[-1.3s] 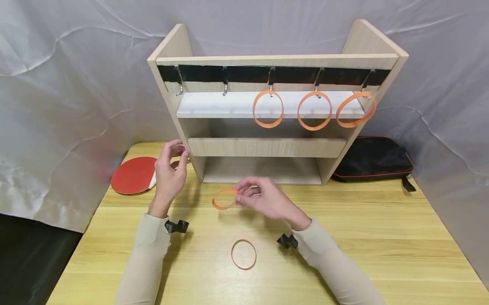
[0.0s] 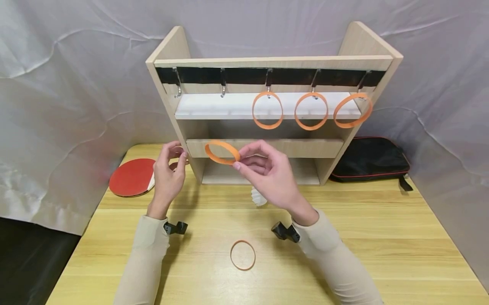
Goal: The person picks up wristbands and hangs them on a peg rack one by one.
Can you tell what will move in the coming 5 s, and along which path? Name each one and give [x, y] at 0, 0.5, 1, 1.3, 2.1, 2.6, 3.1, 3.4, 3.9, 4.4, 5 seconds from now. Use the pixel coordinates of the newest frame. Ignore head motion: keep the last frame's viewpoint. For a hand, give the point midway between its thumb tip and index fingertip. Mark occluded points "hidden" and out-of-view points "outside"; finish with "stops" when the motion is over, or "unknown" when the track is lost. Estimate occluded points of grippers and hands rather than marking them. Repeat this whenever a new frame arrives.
orange wristband: [222, 152] [222, 120] [225, 111] [225, 108] stops
right hand: [239, 162] [236, 134] [239, 123] [239, 122] [254, 130] [254, 148] [245, 180] [239, 203] [236, 225] [236, 236] [242, 244]

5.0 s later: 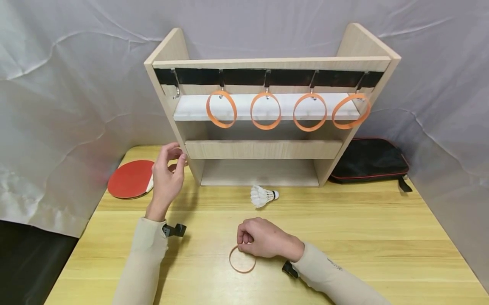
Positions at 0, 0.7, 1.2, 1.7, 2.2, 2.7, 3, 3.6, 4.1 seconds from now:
orange wristband: [242, 258] [237, 255] [227, 220] [221, 194] [212, 168] [194, 142] [181, 122] [184, 110] [176, 108]
right hand: [241, 246] [238, 242] [234, 216] [229, 191] [224, 169] [207, 143] [194, 123] [193, 110] [204, 123]

